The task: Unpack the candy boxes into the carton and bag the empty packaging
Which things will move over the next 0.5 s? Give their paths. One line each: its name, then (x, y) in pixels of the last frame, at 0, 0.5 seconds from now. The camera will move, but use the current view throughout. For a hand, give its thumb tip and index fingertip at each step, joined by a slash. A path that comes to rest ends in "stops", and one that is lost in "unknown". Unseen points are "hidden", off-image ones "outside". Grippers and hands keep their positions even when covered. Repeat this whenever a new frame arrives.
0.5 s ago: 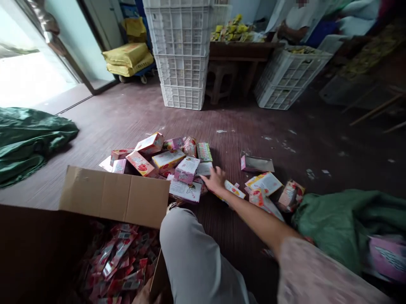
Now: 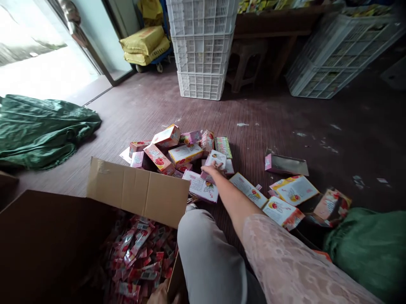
purple passion fruit candy box: (214, 163) (225, 172)
right hand: (200, 168)/(209, 162) (238, 175)/(226, 174)

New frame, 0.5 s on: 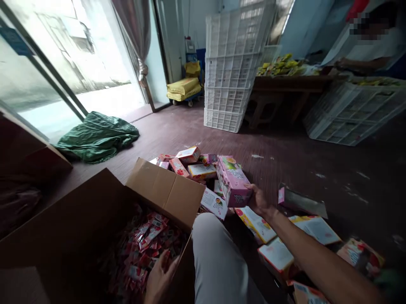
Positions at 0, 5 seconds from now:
purple passion fruit candy box: (233, 180) (326, 232)
right hand: (243, 183)/(235, 184) (239, 213)/(250, 201)

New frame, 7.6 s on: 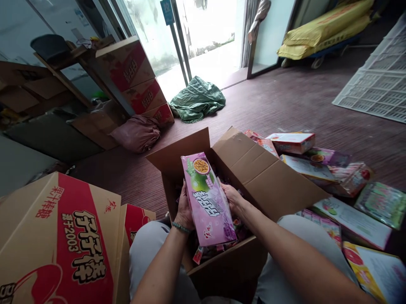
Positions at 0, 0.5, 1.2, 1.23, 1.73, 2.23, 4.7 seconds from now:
purple passion fruit candy box: (207, 198) (199, 201) (188, 188) (190, 187) (201, 180) (233, 173) hidden
yellow and pink grapefruit candy box: (322, 225) (322, 225) (322, 225) (322, 225) (322, 225) (322, 225) outside
left hand: (188, 180)/(202, 178) (171, 188)/(179, 187) (172, 186)/(184, 181) (174, 186)/(186, 182) (162, 181)/(174, 172) (172, 178)/(174, 163) (270, 206)/(247, 188)
right hand: (213, 180)/(211, 183) (227, 172)/(235, 179) (219, 194)/(217, 175) (218, 194)/(219, 173) (227, 182)/(229, 163) (255, 170)/(245, 165) outside

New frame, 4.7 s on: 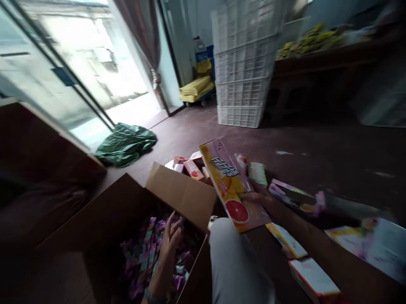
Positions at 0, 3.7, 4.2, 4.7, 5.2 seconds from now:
yellow and pink grapefruit candy box: (233, 186) (97, 248) (186, 193) (398, 283) hidden
right hand: (240, 195)/(230, 180) (130, 218)/(136, 225) (204, 173)/(201, 174) (381, 222)/(401, 223) (249, 201)/(248, 183)

